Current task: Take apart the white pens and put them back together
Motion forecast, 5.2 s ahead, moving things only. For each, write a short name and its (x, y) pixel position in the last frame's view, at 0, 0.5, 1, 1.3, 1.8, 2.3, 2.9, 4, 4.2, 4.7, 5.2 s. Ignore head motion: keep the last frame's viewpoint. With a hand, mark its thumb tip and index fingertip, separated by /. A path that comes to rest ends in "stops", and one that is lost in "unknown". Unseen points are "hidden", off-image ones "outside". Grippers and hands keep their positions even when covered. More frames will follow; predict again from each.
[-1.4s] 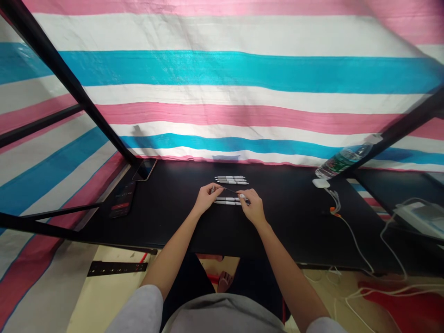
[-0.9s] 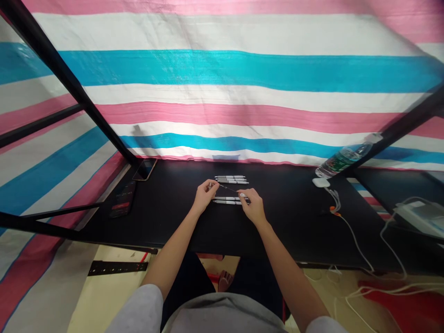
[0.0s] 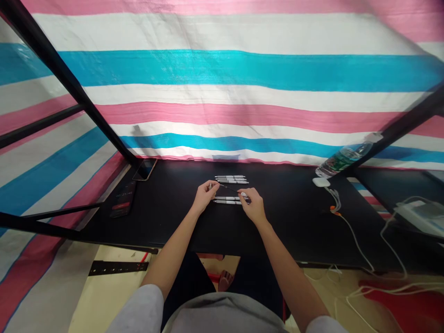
white pen: (246, 197) (244, 199) (248, 193) (244, 195) (239, 197) (240, 196) (240, 196) (232, 193) stops

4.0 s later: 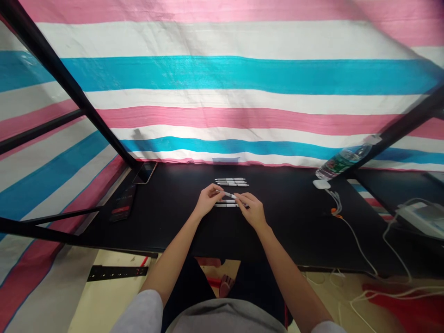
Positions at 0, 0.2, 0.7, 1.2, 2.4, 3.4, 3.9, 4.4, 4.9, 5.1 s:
white pen: (232, 196) (233, 195) (233, 192) (233, 194) (235, 194) (249, 191) (249, 191) (244, 191) (234, 192) (233, 195)
left hand: (226, 193)/(222, 193) (224, 192)/(221, 190) (222, 188)/(222, 188) (225, 194)/(224, 188) (225, 193)/(226, 192) (204, 179)/(213, 183) (211, 181)/(216, 185) (228, 197)/(228, 192) (222, 193)/(224, 191) (220, 194)/(222, 193)
right hand: (237, 199)/(233, 195) (239, 197)/(238, 191) (245, 191)/(244, 194) (244, 192)/(243, 195) (244, 192)/(244, 195) (270, 185)/(262, 188) (269, 186)/(260, 191) (264, 186)/(252, 188) (248, 192)/(247, 190) (246, 195)/(244, 194)

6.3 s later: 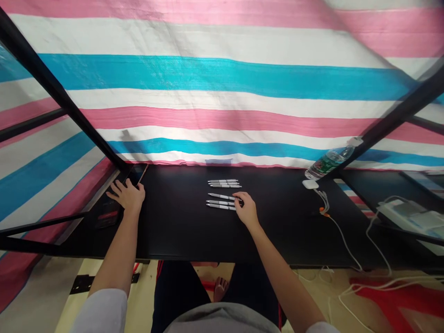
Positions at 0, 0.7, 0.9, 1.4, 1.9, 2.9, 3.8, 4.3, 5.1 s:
left hand: (139, 184)/(130, 179) (140, 184)/(135, 178) (140, 184)/(136, 178) (140, 185)/(136, 179) (140, 185)/(135, 179) (200, 185)/(203, 184) (208, 187)/(211, 186) stops
right hand: (237, 198)/(232, 196) (237, 198)/(232, 196) (232, 199)/(230, 195) (224, 209)/(222, 197) (227, 207)/(222, 198) (243, 189)/(241, 185) (246, 189)/(241, 186) (242, 190)/(238, 186) (241, 186)/(239, 185)

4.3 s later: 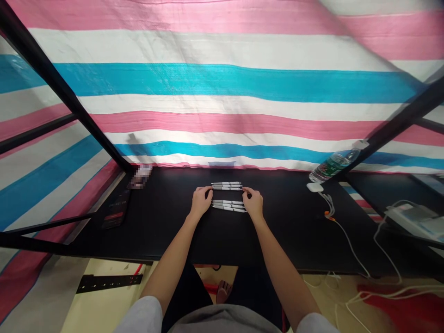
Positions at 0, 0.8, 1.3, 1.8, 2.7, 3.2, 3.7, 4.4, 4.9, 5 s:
white pen: (228, 189) (229, 189) (230, 189) (228, 192) (228, 192) (227, 193) (227, 194) (231, 196) (236, 197) (237, 198)
left hand: (211, 190)/(214, 188) (213, 190)/(216, 189) (218, 190)/(219, 187) (216, 187)/(215, 194) (216, 189)/(217, 192) (216, 188)/(216, 194) (218, 189)/(215, 194) (218, 189)/(217, 194) (203, 182)/(205, 185) (201, 182)/(201, 186)
right hand: (245, 192)/(241, 188) (244, 188)/(242, 187) (243, 186)/(239, 187) (239, 188)/(237, 190) (237, 195)/(233, 193) (232, 194)/(229, 193) (231, 196)/(227, 192) (229, 197)/(224, 193) (234, 195)/(227, 190) (234, 195)/(227, 190)

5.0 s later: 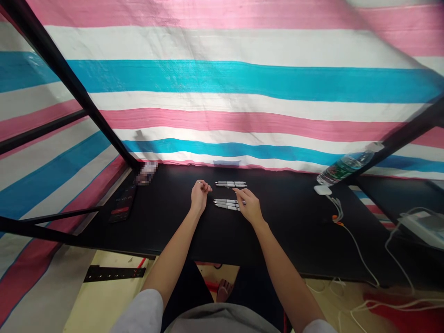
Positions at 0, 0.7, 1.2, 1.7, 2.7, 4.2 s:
white pen: (241, 198) (238, 199) (244, 192) (246, 189) (251, 190) (241, 199)
left hand: (206, 180)/(206, 184) (224, 190)/(225, 191) (211, 180)/(211, 182) (211, 180)/(211, 182) (213, 181)/(212, 183) (225, 191)/(226, 189)
right hand: (239, 194)/(231, 189) (235, 197)/(227, 191) (241, 190)/(241, 187) (244, 189)/(245, 187) (250, 185)/(251, 187) (238, 196)/(231, 193)

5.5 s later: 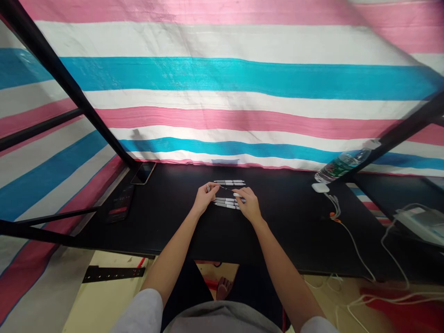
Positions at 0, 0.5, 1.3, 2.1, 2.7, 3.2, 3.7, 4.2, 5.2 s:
white pen: (239, 197) (238, 198) (246, 190) (242, 193) (236, 196) (236, 199) (243, 195) stops
left hand: (220, 186)/(219, 187) (223, 190)/(223, 191) (215, 182)/(214, 185) (219, 186)/(218, 188) (224, 190)/(222, 194) (225, 192)/(223, 195) (210, 178)/(215, 181) (218, 184)/(217, 183) (215, 182)/(217, 181)
right hand: (237, 194)/(230, 191) (236, 195)/(228, 192) (244, 189)/(241, 185) (240, 191)/(235, 188) (234, 195)/(227, 189) (233, 196)/(225, 192) (239, 191)/(235, 189) stops

